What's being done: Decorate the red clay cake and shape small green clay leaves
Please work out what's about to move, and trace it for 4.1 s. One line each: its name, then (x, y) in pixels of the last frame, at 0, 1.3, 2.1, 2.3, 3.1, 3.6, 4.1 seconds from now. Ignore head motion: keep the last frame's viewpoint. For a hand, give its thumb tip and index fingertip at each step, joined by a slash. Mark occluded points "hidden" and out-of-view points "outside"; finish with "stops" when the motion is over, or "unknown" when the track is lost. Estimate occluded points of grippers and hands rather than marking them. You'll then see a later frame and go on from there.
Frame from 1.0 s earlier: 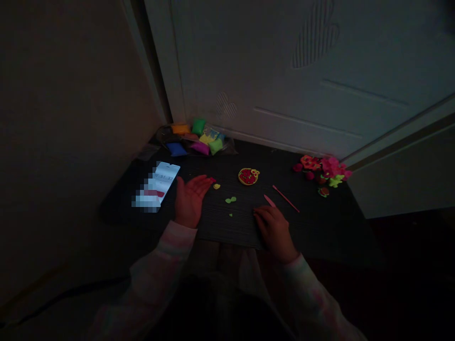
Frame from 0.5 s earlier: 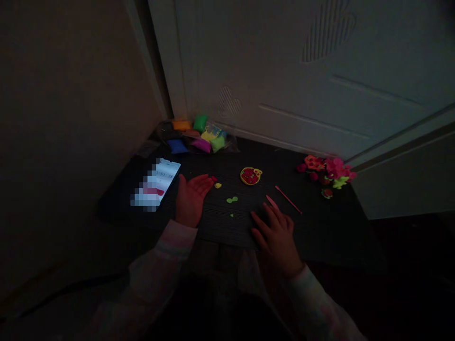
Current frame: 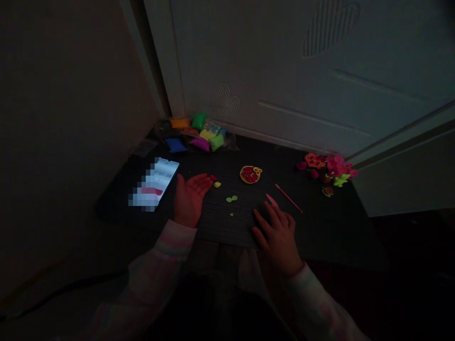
small green clay leaf piece: hidden (255, 214) (263, 215) (271, 223) (282, 240) (276, 240) (281, 259)
left hand: (177, 174)/(203, 176) (177, 174)/(203, 176) (222, 192)/(225, 188) (257, 221)/(265, 216) (276, 245)/(283, 237) (274, 240)/(277, 236) (274, 270)/(282, 269)
right hand: (254, 228)/(253, 212) (255, 229)/(254, 216) (267, 235)/(262, 218) (283, 244)/(272, 225) (293, 248)/(284, 242) (282, 243)/(275, 238) (300, 253)/(276, 241)

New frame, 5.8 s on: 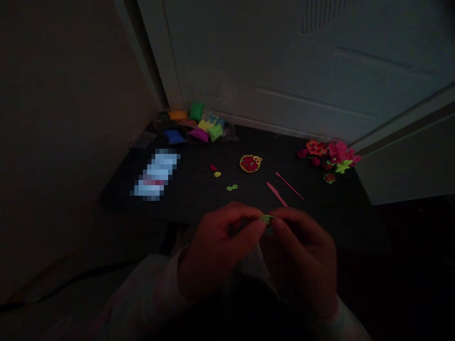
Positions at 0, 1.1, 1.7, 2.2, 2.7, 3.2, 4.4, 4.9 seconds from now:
small green clay leaf piece: (266, 219) (267, 218) (268, 216) (262, 214) (249, 200) (250, 201) hidden hidden
left hand: (261, 223)/(269, 224) (263, 218)/(270, 220) (261, 218)/(270, 223) (260, 213)/(267, 210) (247, 202)/(251, 197) (246, 200)/(245, 192) (242, 201)/(245, 191) (244, 203)/(248, 196)
right hand: (272, 225)/(268, 218) (268, 221)/(266, 218) (270, 219)/(268, 217) (268, 217)/(266, 212) (252, 211)/(244, 198) (257, 215)/(253, 195) (289, 199)/(280, 205) (278, 198)/(278, 195)

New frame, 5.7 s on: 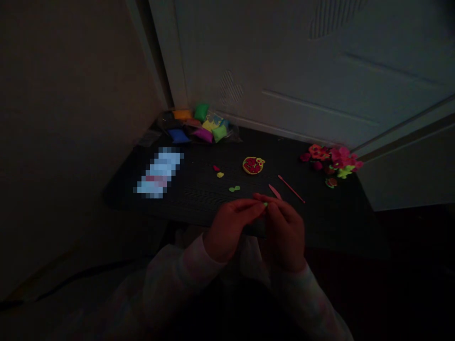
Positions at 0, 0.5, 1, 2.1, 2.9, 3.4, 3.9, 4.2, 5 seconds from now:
small green clay leaf piece: (265, 204) (271, 206) (280, 201) hidden (289, 209) (287, 212) (292, 204) (258, 209) hidden
left hand: (264, 206)/(267, 205) (259, 202)/(263, 207) (237, 191)/(243, 197) (229, 189)/(236, 193) (227, 188)/(233, 193) (227, 188)/(233, 193) (226, 188)/(231, 192) (218, 179)/(239, 178) (209, 173)/(239, 166)
right hand: (268, 205)/(261, 198) (268, 209)/(266, 205) (282, 202)/(275, 199) (280, 209)/(283, 211) (287, 209)/(284, 207) (279, 213)/(286, 209) (294, 203)/(281, 205) (259, 215)/(254, 202) (233, 247)/(226, 219)

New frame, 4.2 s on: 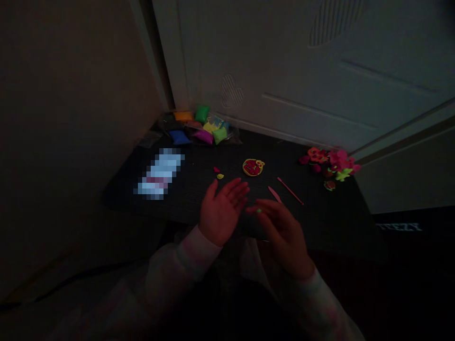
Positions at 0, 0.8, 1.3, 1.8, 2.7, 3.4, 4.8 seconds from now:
small green clay leaf piece: (259, 210) hidden hidden (231, 219) hidden hidden (257, 206)
left hand: (219, 181)/(240, 180) (210, 175)/(239, 168) (209, 175)/(239, 168) (210, 175)/(240, 169) (185, 170)/(215, 164) (185, 174)/(210, 173) (185, 174)/(209, 175)
right hand: (260, 217)/(255, 203) (233, 249)/(227, 220) (232, 251)/(227, 220) (240, 232)/(229, 218) (254, 207)/(253, 204) (253, 216)/(252, 204) (257, 208)/(257, 206)

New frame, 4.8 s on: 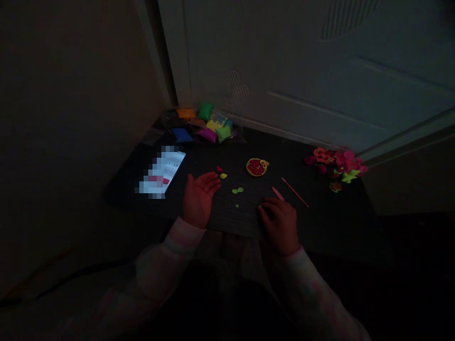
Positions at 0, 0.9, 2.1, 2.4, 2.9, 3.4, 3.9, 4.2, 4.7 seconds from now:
right hand: (260, 209)/(260, 207) (260, 216)/(259, 204) (258, 217)/(257, 204) stops

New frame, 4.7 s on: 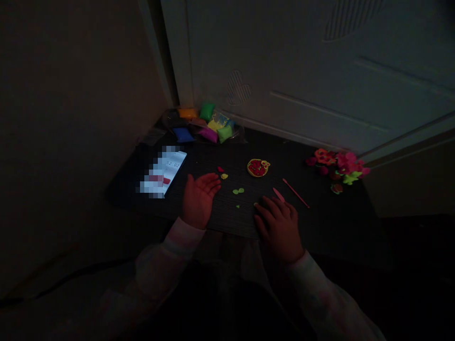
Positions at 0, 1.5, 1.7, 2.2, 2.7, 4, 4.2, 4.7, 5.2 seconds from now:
small green clay leaf piece: (255, 204) (261, 214) (261, 216) (262, 217) (258, 214) (258, 212) (255, 210) (234, 196) (236, 192)
left hand: (188, 173)/(212, 175) (260, 216)/(262, 217) (260, 218)/(263, 221) (258, 221)/(263, 219) (254, 217)/(258, 216) (253, 217)/(255, 212) (250, 214)/(251, 212) (234, 198)/(230, 200) (237, 193)/(234, 197)
right hand: (257, 217)/(255, 207) (267, 225)/(262, 220) (267, 229)/(262, 224) (264, 223)/(261, 218) (263, 222)/(259, 216) (261, 218)/(258, 216) (263, 217)/(260, 208) (245, 197)/(240, 184) (240, 197)/(240, 191)

